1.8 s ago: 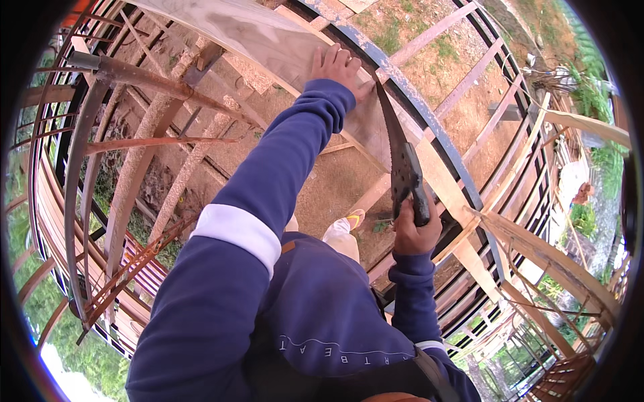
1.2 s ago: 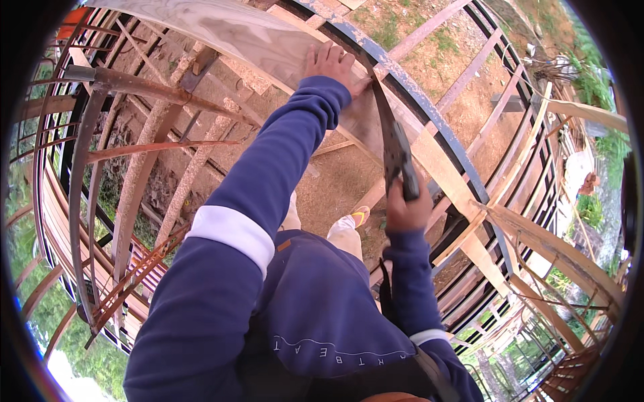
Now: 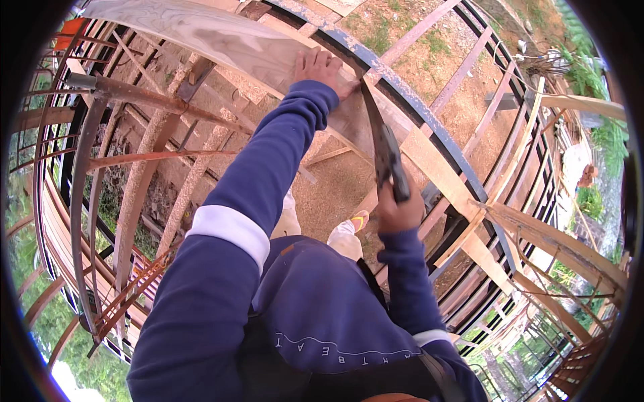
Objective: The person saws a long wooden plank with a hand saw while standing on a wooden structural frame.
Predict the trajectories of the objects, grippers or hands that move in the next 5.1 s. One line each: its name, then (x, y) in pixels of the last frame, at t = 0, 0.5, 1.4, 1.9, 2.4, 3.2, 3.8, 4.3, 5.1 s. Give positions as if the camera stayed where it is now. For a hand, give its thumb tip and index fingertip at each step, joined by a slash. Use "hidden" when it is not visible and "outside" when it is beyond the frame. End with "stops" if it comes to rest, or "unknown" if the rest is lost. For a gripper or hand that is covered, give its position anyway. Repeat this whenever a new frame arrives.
hand saw with black handle: (383, 144) (389, 156) (384, 130) (449, 180) (401, 166) (399, 164) (383, 117) (379, 97) (396, 153)
left hand: (356, 80)/(338, 59) (356, 79)/(338, 58) (351, 77)/(337, 55) (377, 177)/(381, 171) (340, 76)/(338, 58) (341, 76)/(339, 60) (345, 78)/(344, 63) stops
right hand: (388, 182)/(394, 164) (393, 201)/(402, 176) (390, 173)/(400, 155) (444, 238)/(457, 215) (403, 214)/(418, 193) (407, 213)/(421, 190) (396, 153)/(406, 137) (391, 131)/(400, 116) (404, 201)/(416, 181)

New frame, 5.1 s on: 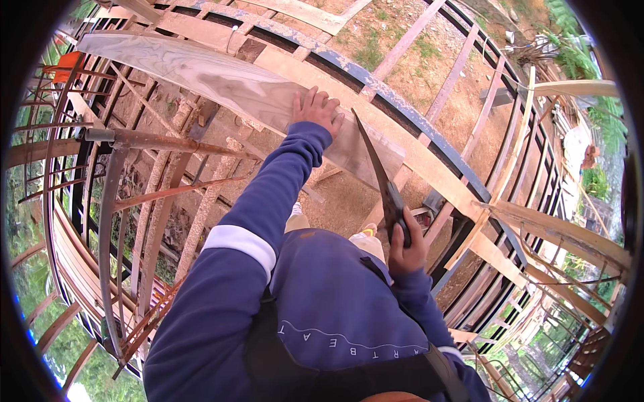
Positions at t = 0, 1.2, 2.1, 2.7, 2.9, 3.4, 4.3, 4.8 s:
hand saw with black handle: (386, 185) (371, 164) (375, 176) (385, 195) (361, 125) (359, 133) (356, 128) (358, 144)
right hand: (397, 225)/(405, 207) (385, 196)/(393, 178) (383, 202)/(391, 183) (392, 220)/(402, 201) (371, 159)/(378, 146) (373, 167)/(381, 152) (371, 156)/(378, 141) (374, 169)/(382, 152)

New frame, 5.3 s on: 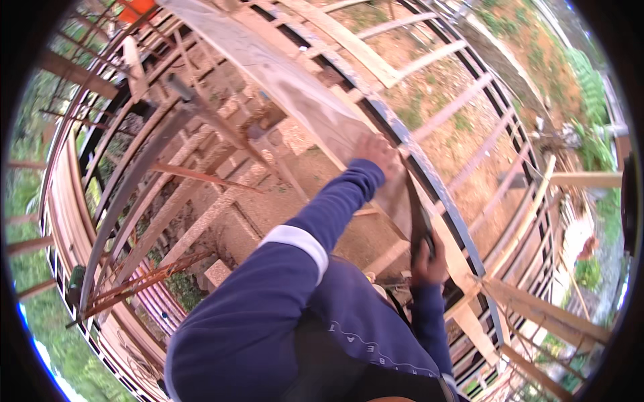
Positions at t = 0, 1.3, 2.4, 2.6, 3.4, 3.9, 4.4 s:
hand saw with black handle: (418, 216) (413, 189) (452, 330) (464, 304) (505, 206) (494, 115) (461, 79)
left hand: (397, 165)/(392, 151) (396, 165)/(393, 151) (382, 166)/(378, 148) (381, 163)/(376, 146) (382, 176)/(364, 165) (450, 192)/(438, 187) (420, 229)/(412, 249)
right hand: (427, 243)/(434, 229) (422, 216)/(430, 204) (457, 334)/(460, 332) (473, 309)/(476, 307) (512, 203)/(512, 207) (505, 121)/(502, 118) (499, 81)/(487, 78)

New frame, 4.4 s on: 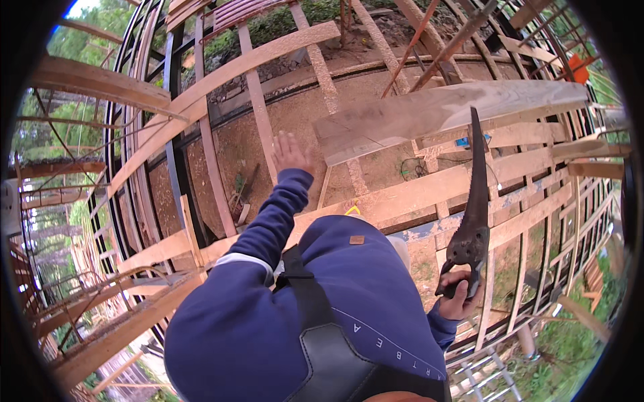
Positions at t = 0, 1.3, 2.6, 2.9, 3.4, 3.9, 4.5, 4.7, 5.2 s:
hand saw with black handle: (473, 216) (361, 124) (344, 116) (343, 116) (334, 112) (337, 115) (342, 112) (332, 110) (346, 116)
left hand: (310, 148)/(293, 134) (313, 112)/(312, 126) stops
right hand: (464, 280)/(465, 270) (392, 143)/(397, 141) (374, 127)/(381, 127) (374, 127)/(380, 126) (363, 126)/(370, 124) (368, 126)/(374, 124) (371, 123)/(378, 122) (364, 120)/(369, 118) (375, 129)/(380, 127)

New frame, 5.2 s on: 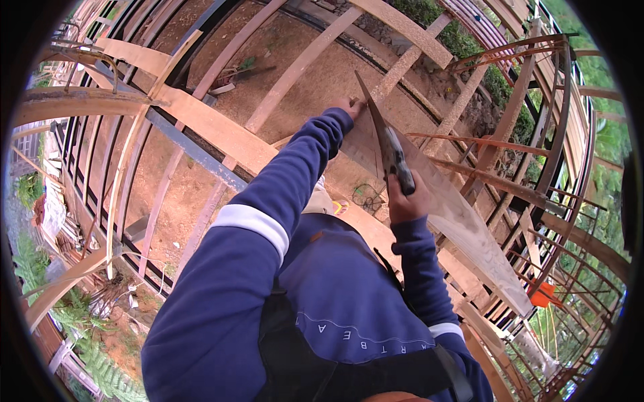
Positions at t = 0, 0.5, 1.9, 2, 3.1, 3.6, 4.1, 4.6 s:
hand saw with black handle: (386, 138) (388, 144) (389, 146) (384, 127) (383, 124) (381, 126) stops
left hand: (369, 99)/(356, 104) (367, 98)/(353, 104) (369, 102)/(343, 114) stops
right hand: (392, 173)/(396, 176) (395, 178)/(398, 180) (396, 182)/(399, 185) (391, 159)/(394, 164) (389, 162)/(392, 163) (389, 163)/(392, 165) (391, 167)/(393, 168) (392, 168)/(395, 171)

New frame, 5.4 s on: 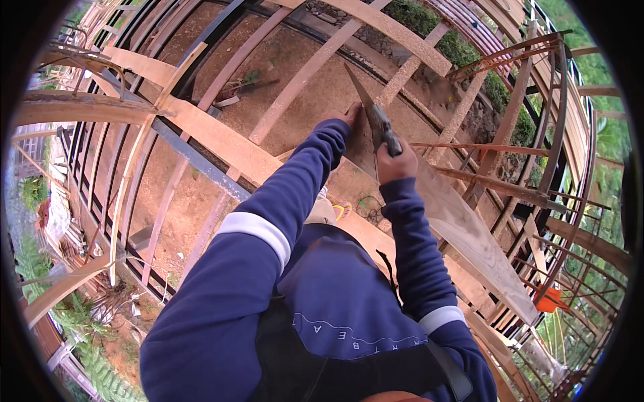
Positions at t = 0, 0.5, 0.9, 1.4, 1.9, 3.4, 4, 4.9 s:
hand saw with black handle: (374, 115) (375, 116) (381, 124) (376, 116) (374, 109) (392, 168) (394, 184) (385, 165)
right hand: (386, 149)/(390, 152) (384, 151)/(388, 154) (390, 161)/(392, 163) (383, 151)/(387, 155) (383, 144)/(386, 145) (401, 207)/(410, 191) (405, 222)/(414, 202) (396, 200)/(405, 183)

